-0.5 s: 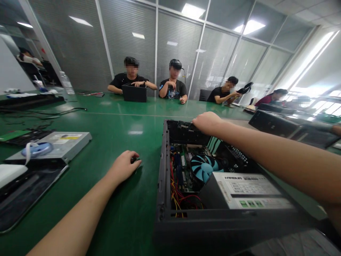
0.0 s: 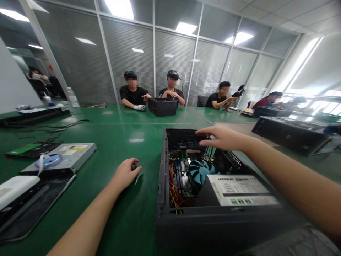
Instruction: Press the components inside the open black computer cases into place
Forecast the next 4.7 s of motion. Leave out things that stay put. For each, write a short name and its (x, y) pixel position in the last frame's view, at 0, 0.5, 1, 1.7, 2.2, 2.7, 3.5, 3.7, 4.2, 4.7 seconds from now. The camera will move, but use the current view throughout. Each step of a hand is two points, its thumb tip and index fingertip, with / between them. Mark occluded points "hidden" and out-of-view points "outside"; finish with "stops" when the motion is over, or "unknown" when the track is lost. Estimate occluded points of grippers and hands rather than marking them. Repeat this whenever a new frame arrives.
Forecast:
open black computer case with teal fan: (218, 188) (202, 175) (143, 100) stops
open black computer case with red card: (163, 107) (163, 107) (163, 107) (163, 107) (163, 107) (163, 107) (163, 107) (163, 107) (163, 107) (217, 144)
left hand: (141, 167)/(139, 163) (116, 156)/(113, 153) (116, 159)/(115, 157) (128, 157)/(126, 158) (130, 159)/(127, 159) (132, 162)/(130, 161) (134, 162)/(132, 160) (135, 161)/(133, 160) (137, 162)/(135, 159) (137, 160)/(135, 159)
right hand: (205, 149)/(199, 139) (226, 191)/(212, 167) (159, 141)/(163, 130) (188, 164)/(185, 155) (189, 163)/(186, 154) (188, 163)/(186, 154) (188, 163)/(185, 155) (190, 163)/(184, 153) (202, 145)/(204, 130) (203, 147)/(203, 143)

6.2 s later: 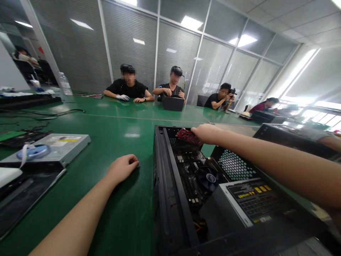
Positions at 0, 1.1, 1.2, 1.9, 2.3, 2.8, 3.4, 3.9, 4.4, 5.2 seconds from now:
open black computer case with teal fan: (173, 103) (173, 103) (173, 103) (173, 103) (173, 103) (173, 103) (204, 125) (208, 135) (223, 210) (215, 202)
open black computer case with red card: (224, 196) (190, 162) (158, 125) (172, 102) stops
left hand: (139, 163)/(137, 165) (107, 148)/(107, 150) (108, 149)/(107, 150) (121, 150)/(121, 152) (135, 155)/(132, 154) (137, 155)/(134, 156) (139, 157)/(137, 158) (135, 155)/(133, 156) (133, 155)/(131, 154) (136, 158)/(134, 161)
right hand: (199, 140)/(196, 135) (213, 180)/(188, 149) (175, 132)/(168, 111) (192, 165)/(190, 158) (204, 158)/(202, 153) (207, 156)/(205, 149) (209, 132)/(209, 122) (202, 151)/(203, 141) (184, 145)/(187, 142) (184, 136)/(183, 138)

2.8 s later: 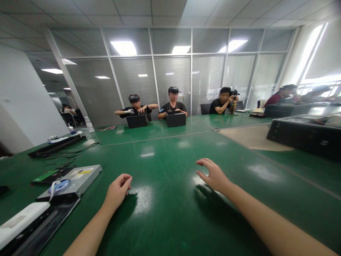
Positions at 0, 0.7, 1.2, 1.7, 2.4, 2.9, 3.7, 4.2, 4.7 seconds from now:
open black computer case with teal fan: (176, 119) (198, 138) (201, 148) (216, 225) (224, 223) (212, 223) (139, 142) (135, 128) (135, 128)
left hand: (132, 179)/(132, 180) (135, 180)/(135, 181) (132, 179)/(131, 180) (130, 179)/(130, 178) (133, 181)/(133, 184) (133, 181)/(133, 184) (114, 178)/(115, 180) (121, 178)/(122, 181) (129, 180)/(128, 184)
right hand: (199, 172)/(196, 164) (203, 144)/(202, 134) (193, 167)/(193, 156) (160, 168)/(166, 163) (169, 156)/(171, 157) (173, 182)/(171, 167) (151, 156)/(145, 144) (155, 194)/(153, 182) (192, 175)/(191, 165)

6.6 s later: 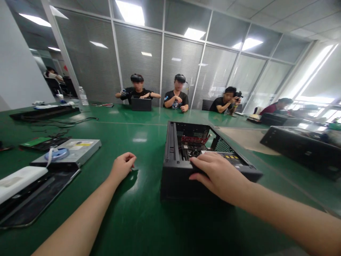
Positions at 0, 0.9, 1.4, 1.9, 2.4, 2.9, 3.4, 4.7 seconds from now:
open black computer case with red card: (205, 162) (216, 197) (214, 199) (199, 187) (180, 109) stops
left hand: (137, 158)/(135, 160) (139, 160)/(138, 163) (140, 161)/(139, 163) (135, 157)/(135, 160) (117, 153)/(117, 155) (125, 154)/(125, 156) (137, 157)/(135, 157) (141, 161)/(139, 159)
right hand: (192, 176)/(190, 167) (192, 146)/(189, 144) (192, 147)/(191, 144) (233, 231)/(209, 201) (162, 137)/(160, 128) (186, 173)/(182, 162) (210, 154)/(208, 150) (209, 152)/(210, 140)

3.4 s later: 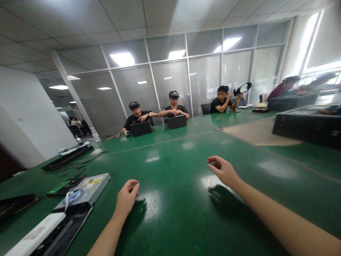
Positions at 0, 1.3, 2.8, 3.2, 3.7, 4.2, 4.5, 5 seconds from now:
open black computer case with teal fan: (176, 122) (176, 122) (247, 212) (243, 212) (231, 208) (179, 167) (156, 149) (143, 136)
left hand: (140, 185)/(139, 185) (144, 188)/(143, 186) (144, 184)/(143, 186) (147, 186)/(146, 189) (147, 187)/(146, 191) (137, 184)/(137, 187) (127, 186)/(128, 188) (131, 186)/(132, 190)
right hand: (209, 165)/(208, 161) (206, 165)/(203, 153) (191, 166)/(190, 165) (185, 158)/(187, 159) (190, 169)/(185, 161) unknown

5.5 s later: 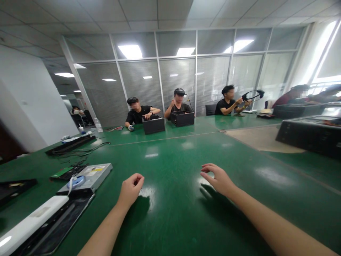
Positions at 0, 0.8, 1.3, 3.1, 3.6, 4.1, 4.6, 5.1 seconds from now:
open black computer case with red card: (183, 119) (183, 119) (219, 145) (220, 222) (176, 175) (147, 145) (145, 129) (145, 129)
right hand: (203, 172)/(202, 172) (207, 166)/(208, 153) (215, 148)/(217, 144) (181, 164)/(181, 162) unknown

